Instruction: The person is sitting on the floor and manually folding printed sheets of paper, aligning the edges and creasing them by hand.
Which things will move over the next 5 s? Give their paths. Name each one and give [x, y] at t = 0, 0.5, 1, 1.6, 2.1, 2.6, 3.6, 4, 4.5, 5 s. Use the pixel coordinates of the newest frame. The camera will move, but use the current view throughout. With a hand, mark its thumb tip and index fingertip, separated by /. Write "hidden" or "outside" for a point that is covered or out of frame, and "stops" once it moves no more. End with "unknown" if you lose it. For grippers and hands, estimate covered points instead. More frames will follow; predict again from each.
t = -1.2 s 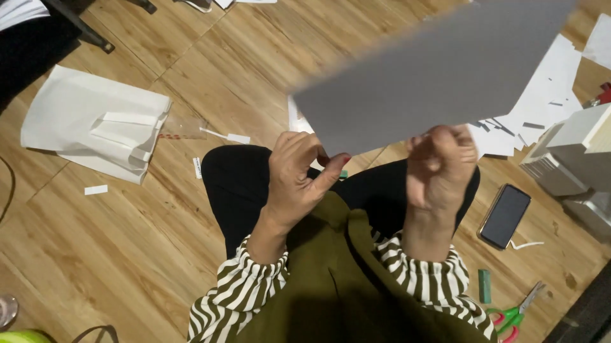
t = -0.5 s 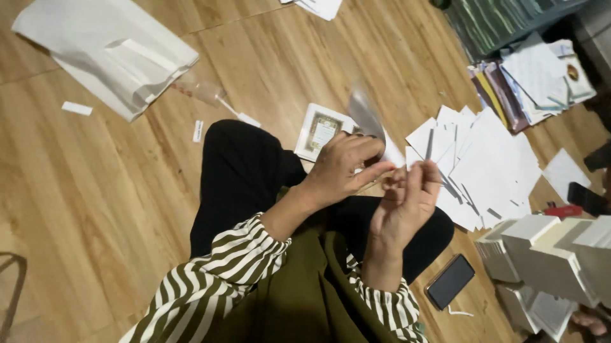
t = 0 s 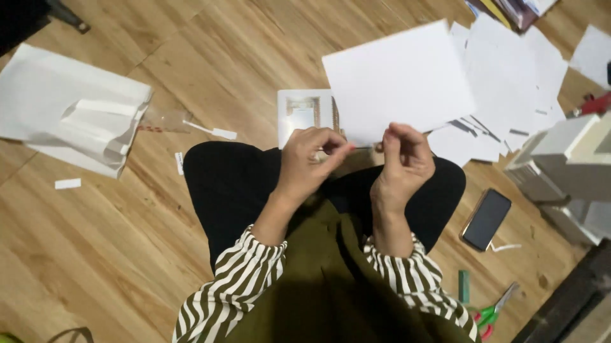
folded white paper sheet: [399, 82] [483, 85] hidden hidden hidden hidden hidden hidden hidden hidden
left hand: [347, 146]/[333, 148] [289, 143]/[286, 125] [304, 152]/[309, 139] [292, 111]/[292, 123] [290, 124]/[284, 94] [294, 131]/[292, 98] [308, 127]/[315, 117] [306, 139]/[324, 113] [310, 133]/[324, 114] [307, 134]/[323, 113]
right hand: [399, 127]/[404, 124] [446, 109]/[461, 113] [358, 131]/[368, 132] [304, 138]/[303, 131] [321, 115]/[333, 93] [319, 105]/[326, 88] [317, 115]/[326, 95] [338, 142]/[374, 130] [336, 94]/[373, 76] [340, 141]/[371, 108]

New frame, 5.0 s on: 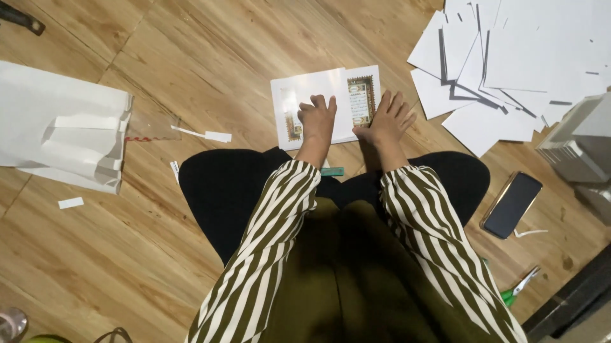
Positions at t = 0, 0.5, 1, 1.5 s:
printed sheet with ornate borders: hidden [362, 100] [329, 104] [325, 106]
left hand: [315, 126]/[332, 100] [331, 144]/[325, 119] [321, 148]/[322, 137] [320, 114]/[320, 121]
right hand: [353, 135]/[388, 94] [346, 127]/[352, 120] [376, 112]/[384, 110] [328, 132]/[320, 128]

